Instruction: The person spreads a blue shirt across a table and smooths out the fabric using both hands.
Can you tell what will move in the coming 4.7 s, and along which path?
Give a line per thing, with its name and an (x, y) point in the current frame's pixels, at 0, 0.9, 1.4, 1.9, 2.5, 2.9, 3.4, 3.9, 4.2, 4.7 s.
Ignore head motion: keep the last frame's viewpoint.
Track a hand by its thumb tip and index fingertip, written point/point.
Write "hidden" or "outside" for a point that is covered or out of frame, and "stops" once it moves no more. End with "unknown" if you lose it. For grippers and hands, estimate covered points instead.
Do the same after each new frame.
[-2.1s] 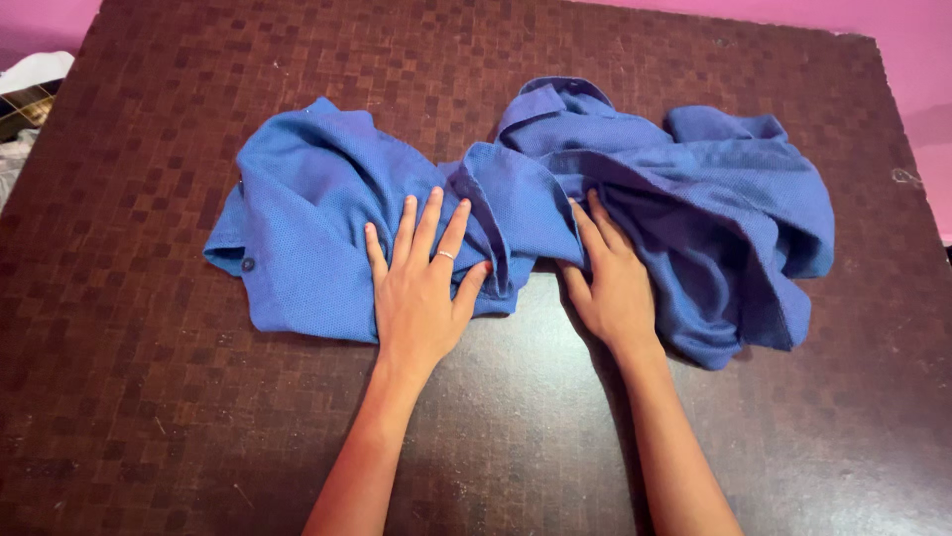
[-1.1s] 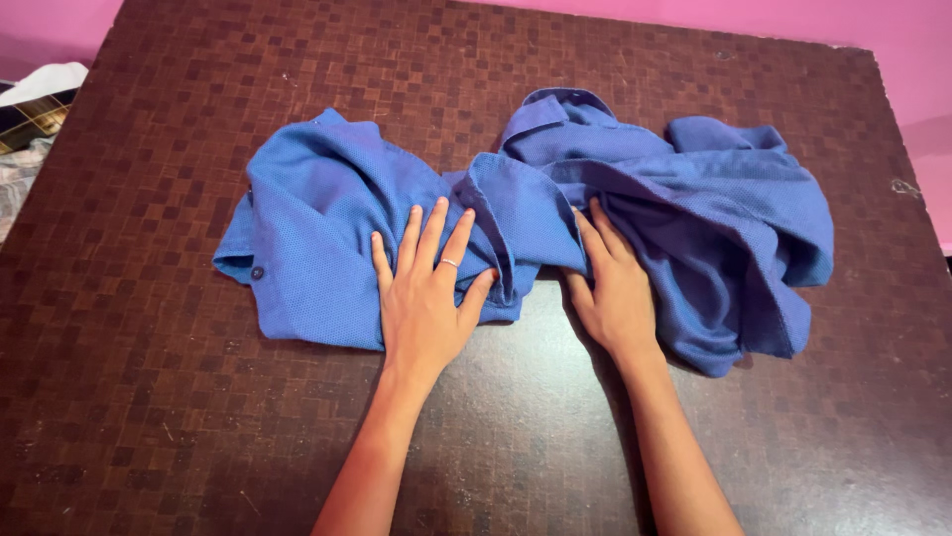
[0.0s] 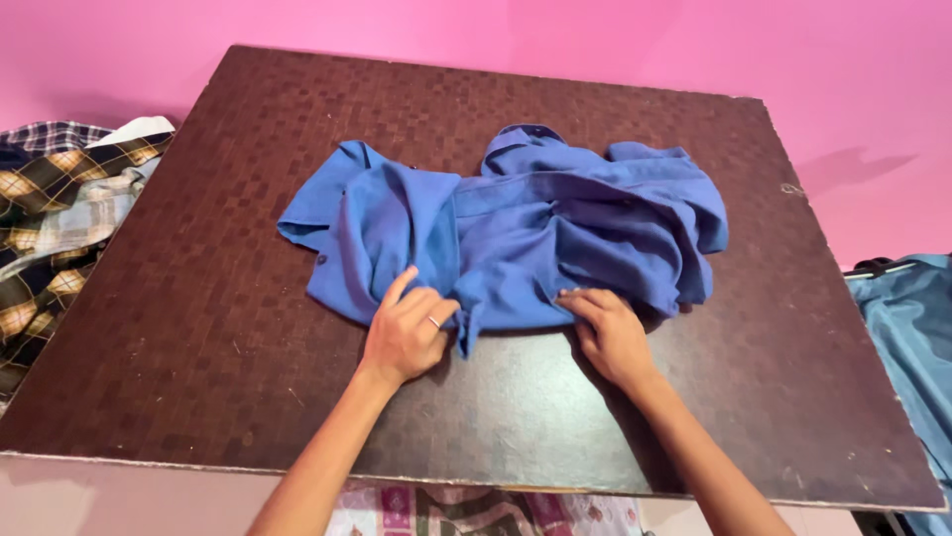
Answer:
blue button-up shirt: (506, 238) (521, 281) (534, 296) (542, 297) (550, 261) (519, 264) (515, 258) (489, 193) (487, 189) (479, 171)
left hand: (439, 327)/(452, 306) (498, 301)/(494, 258) (531, 325)/(495, 267) (495, 315)/(488, 298) (388, 117)/(402, 133) (449, 197)/(421, 161) (499, 348)/(472, 282) (447, 255)/(417, 212) (445, 244)/(414, 207) (517, 279)/(511, 231)
right hand: (579, 322)/(561, 300) (633, 291)/(640, 266) (667, 213)/(678, 207) (830, 151)/(852, 138) (716, 175)/(772, 87) (620, 200)/(610, 153) (584, 320)/(605, 255) (539, 262)/(552, 209) (539, 241)/(546, 204) (592, 227)/(636, 193)

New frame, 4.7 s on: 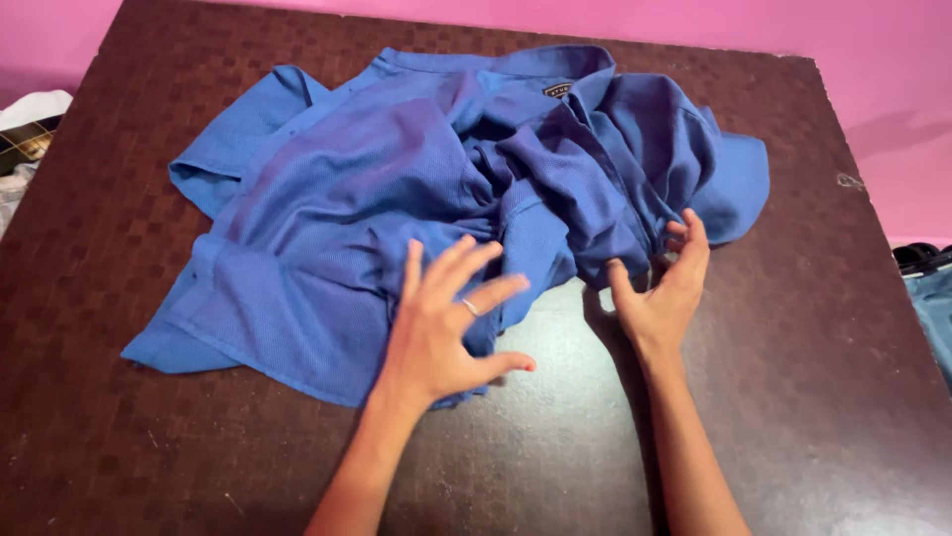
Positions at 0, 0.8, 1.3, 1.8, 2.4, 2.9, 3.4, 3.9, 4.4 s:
blue button-up shirt: (469, 194) (468, 209) (488, 230) (496, 249) (463, 203) (456, 186) (459, 201) (467, 225) (495, 262)
left hand: (522, 352)/(514, 287) (337, 267)/(345, 232) (354, 254)/(354, 246) (365, 291)/(354, 232) (354, 294)/(312, 243) (353, 271)/(342, 229) (359, 284)/(352, 264) (349, 327)/(370, 302) (505, 457)/(507, 405)
right hand: (620, 262)/(681, 218) (820, 257)/(820, 274) (934, 304)/(920, 291) (669, 366)/(716, 316) (590, 290)/(625, 219) (607, 246)/(626, 234) (639, 294)/(640, 280) (793, 344)/(783, 327) (750, 371)/(753, 359)

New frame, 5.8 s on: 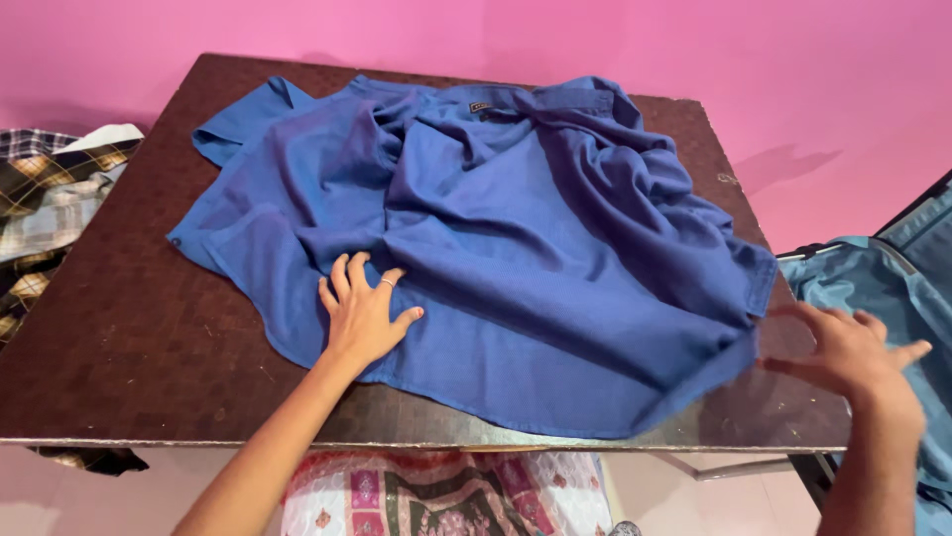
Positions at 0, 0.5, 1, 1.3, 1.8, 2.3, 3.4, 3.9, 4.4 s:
blue button-up shirt: (483, 246) (486, 245) (494, 241) (496, 243) (499, 242) (510, 251) (560, 250) (558, 254) (556, 259)
left hand: (421, 311)/(401, 272) (418, 296)/(390, 252) (414, 296)/(388, 254) (413, 301)/(389, 260) (421, 308)/(398, 267) (412, 303)/(390, 265) (548, 318)/(561, 297) (428, 268)/(406, 237) (437, 292)/(417, 260)
right hand: (763, 364)/(775, 308) (547, 298)/(569, 255) (546, 290)/(565, 247) (554, 284)/(570, 242) (565, 295)/(577, 253) (621, 275)/(618, 252) (535, 267)/(573, 226) (540, 274)/(540, 259) (591, 263)/(594, 254)

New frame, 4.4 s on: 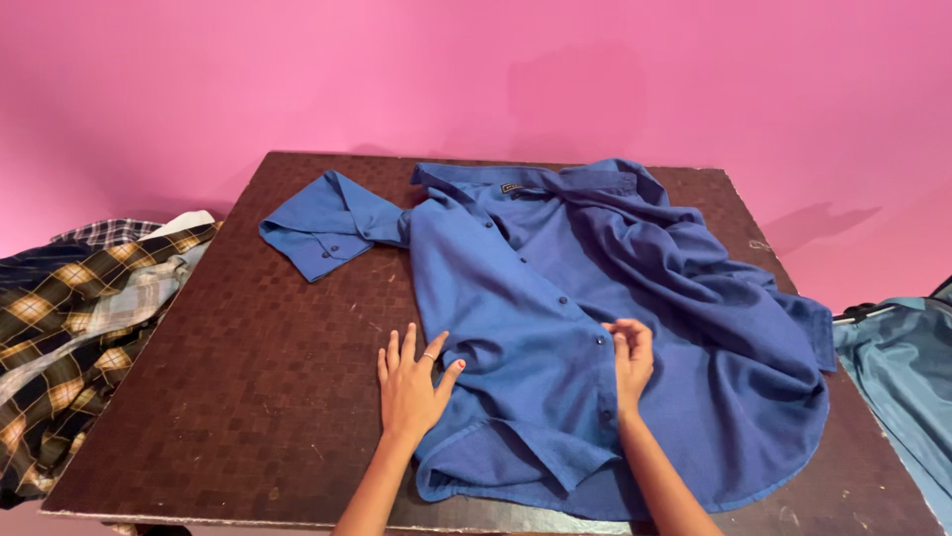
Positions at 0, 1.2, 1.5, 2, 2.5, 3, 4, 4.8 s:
blue button-up shirt: (580, 328) (579, 312) (576, 299) (571, 296) (562, 326) (552, 335) (527, 319) (524, 308)
left hand: (462, 363)/(443, 331) (437, 326)/(409, 295) (401, 281)/(384, 257) (347, 269)/(320, 250) (411, 318)/(377, 293) (370, 326)/(350, 305) (466, 339)/(443, 301) (447, 332)/(442, 310)
right hand: (617, 331)/(619, 321) (518, 349)/(528, 314) (515, 344)/(525, 308) (512, 344)/(520, 307) (504, 360)/(508, 323) (521, 386)/(525, 346) (527, 351)/(544, 309) (557, 308)/(562, 299)

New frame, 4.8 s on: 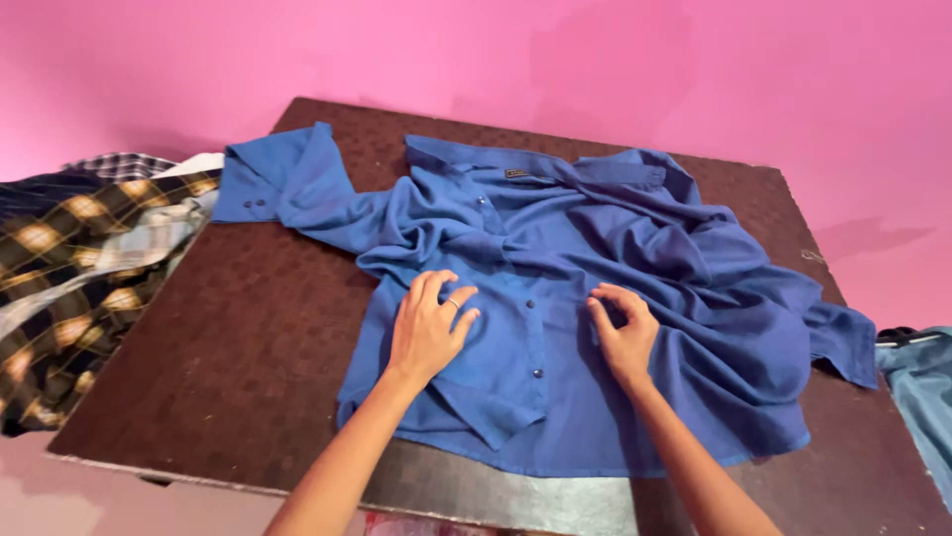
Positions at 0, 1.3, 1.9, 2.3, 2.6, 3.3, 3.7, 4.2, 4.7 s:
blue button-up shirt: (558, 298) (577, 312) (577, 315) (575, 321) (560, 315) (546, 314) (536, 316) (537, 310) (521, 312)
left hand: (476, 315)/(473, 291) (447, 418)/(429, 343) (384, 348)/(382, 351) (456, 390)/(455, 354) (562, 393)/(538, 334) (564, 392)/(540, 334) (563, 390)/(539, 334) (562, 390)/(539, 334) (545, 386)/(532, 336)
right hand: (591, 301)/(597, 292) (580, 320)/(575, 299) (558, 347)/(544, 330) (581, 386)/(565, 349) (724, 350)/(755, 326) (602, 394)/(582, 370) (751, 347)/(778, 327) (796, 290)/(801, 277) (562, 338)/(551, 327)

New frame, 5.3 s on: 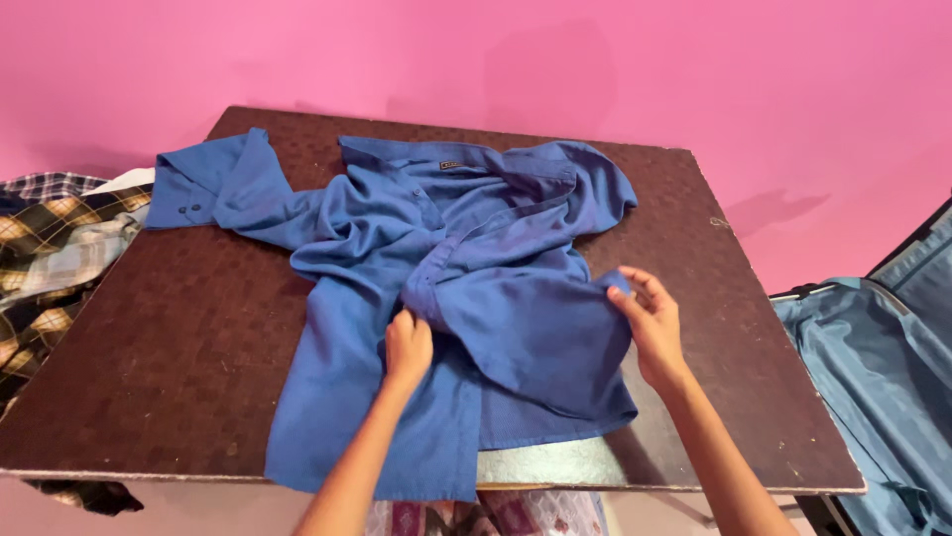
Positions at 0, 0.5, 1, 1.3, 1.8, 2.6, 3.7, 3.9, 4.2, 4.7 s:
blue button-up shirt: (454, 290) (457, 291) (456, 296) (467, 299) (476, 300) (486, 309) (498, 314) (492, 318) (491, 321) (496, 326)
left hand: (424, 308)/(427, 311) (370, 252)/(343, 240) (514, 366)/(516, 341) (517, 358)/(524, 338) (541, 420)/(536, 418) (485, 367)/(467, 309) (485, 327)/(458, 280) (483, 332)/(458, 285) (484, 364)/(460, 313) (496, 345)/(473, 312)
right hand: (610, 290)/(616, 268) (560, 368)/(566, 340) (569, 349)/(602, 302) (699, 334)/(696, 294) (786, 393)/(751, 371) (553, 340)/(563, 302) (555, 309)/(575, 267) (551, 325)/(567, 284) (561, 360)/(575, 319) (647, 275)/(635, 272)

